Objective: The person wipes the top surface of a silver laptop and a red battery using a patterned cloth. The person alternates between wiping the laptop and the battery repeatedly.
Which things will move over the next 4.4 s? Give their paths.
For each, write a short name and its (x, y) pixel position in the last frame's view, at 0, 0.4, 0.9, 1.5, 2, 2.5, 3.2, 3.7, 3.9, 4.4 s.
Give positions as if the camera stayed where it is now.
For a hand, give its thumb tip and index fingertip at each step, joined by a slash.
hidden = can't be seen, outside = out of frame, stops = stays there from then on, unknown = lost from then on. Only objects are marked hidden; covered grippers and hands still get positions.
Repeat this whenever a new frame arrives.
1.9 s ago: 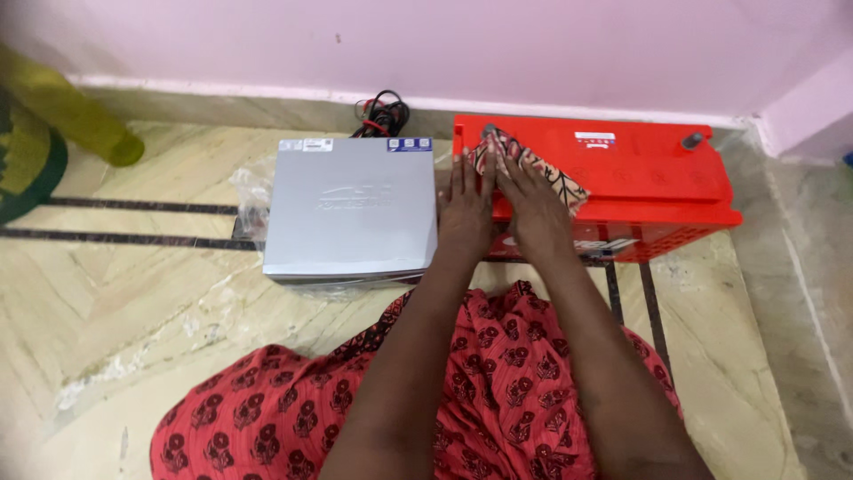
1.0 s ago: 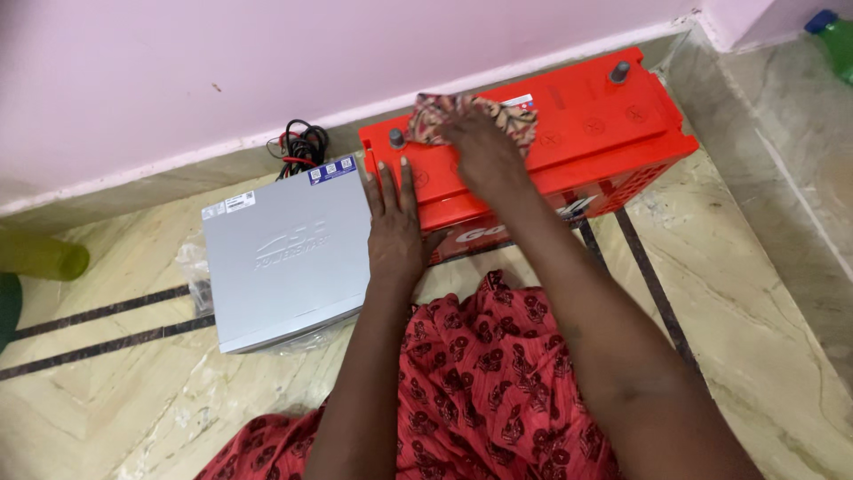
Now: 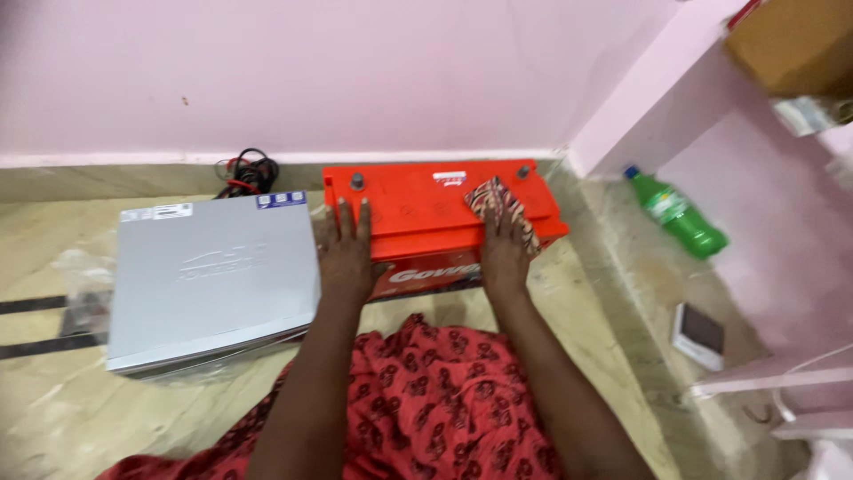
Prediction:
patterned cloth: (501, 211) (532, 192) (525, 169) (451, 217) (466, 202) (475, 216) (518, 204) (417, 218) (508, 210) (408, 215)
left hand: (393, 269)/(364, 200) (390, 266)/(361, 196) (392, 265)/(361, 194) (387, 267)/(356, 197) (389, 268)/(359, 199) (390, 268)/(360, 200) (390, 269)/(358, 199) (387, 274)/(357, 206) (392, 271)/(359, 201) (374, 273)/(349, 203)
right hand: (492, 237)/(492, 205) (514, 188)/(526, 176) (535, 171)/(535, 173) (423, 215)/(426, 197) (446, 209)/(442, 190) (447, 212)/(455, 194) (491, 196)/(496, 177) (401, 226)/(394, 208) (491, 204)/(488, 191) (381, 237)/(367, 221)

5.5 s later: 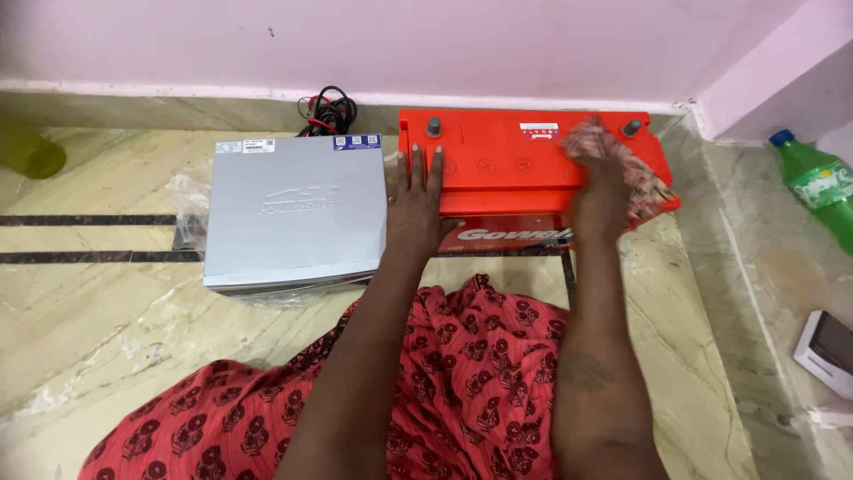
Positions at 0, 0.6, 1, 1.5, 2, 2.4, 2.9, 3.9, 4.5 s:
patterned cloth: (618, 169) (525, 162) (591, 167) (614, 166) (475, 180) (480, 167) (458, 158) (493, 204) (479, 199)
left hand: (462, 229)/(436, 148) (463, 230)/(438, 150) (463, 231)/(439, 152) (465, 232)/(433, 153) (473, 240)/(444, 176) (508, 197)/(511, 168) (486, 177)/(472, 149) (518, 249)/(512, 206) (529, 244)/(508, 194)
right hand: (595, 185)/(582, 149) (517, 195)/(492, 172) (572, 189)/(553, 151) (593, 184)/(581, 146) (491, 206)/(475, 178) (550, 172)/(576, 153) (548, 171)/(574, 151) (563, 168)/(568, 153) (538, 170)/(537, 145)

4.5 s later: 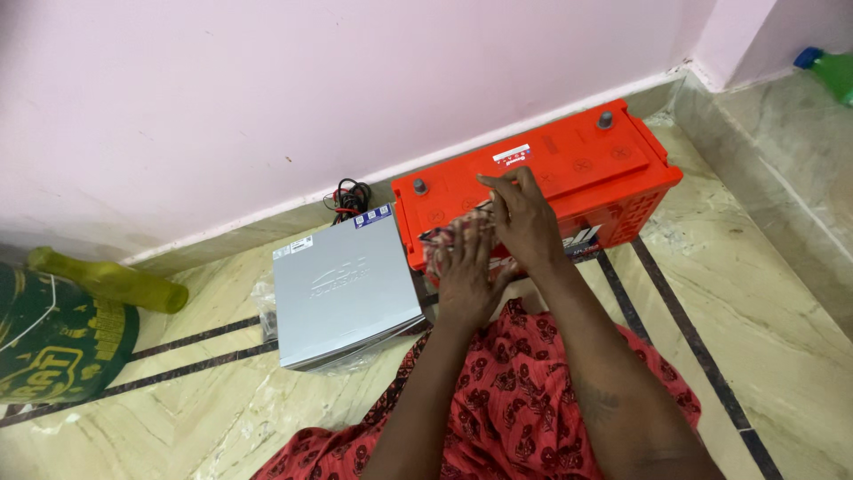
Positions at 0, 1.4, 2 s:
patterned cloth: (457, 237) (603, 183) (606, 170)
left hand: (517, 266)/(485, 223) (461, 260)/(433, 200) (445, 254)/(428, 191)
right hand: (494, 198)/(484, 176) (567, 192)/(586, 169) (575, 182)/(588, 159)

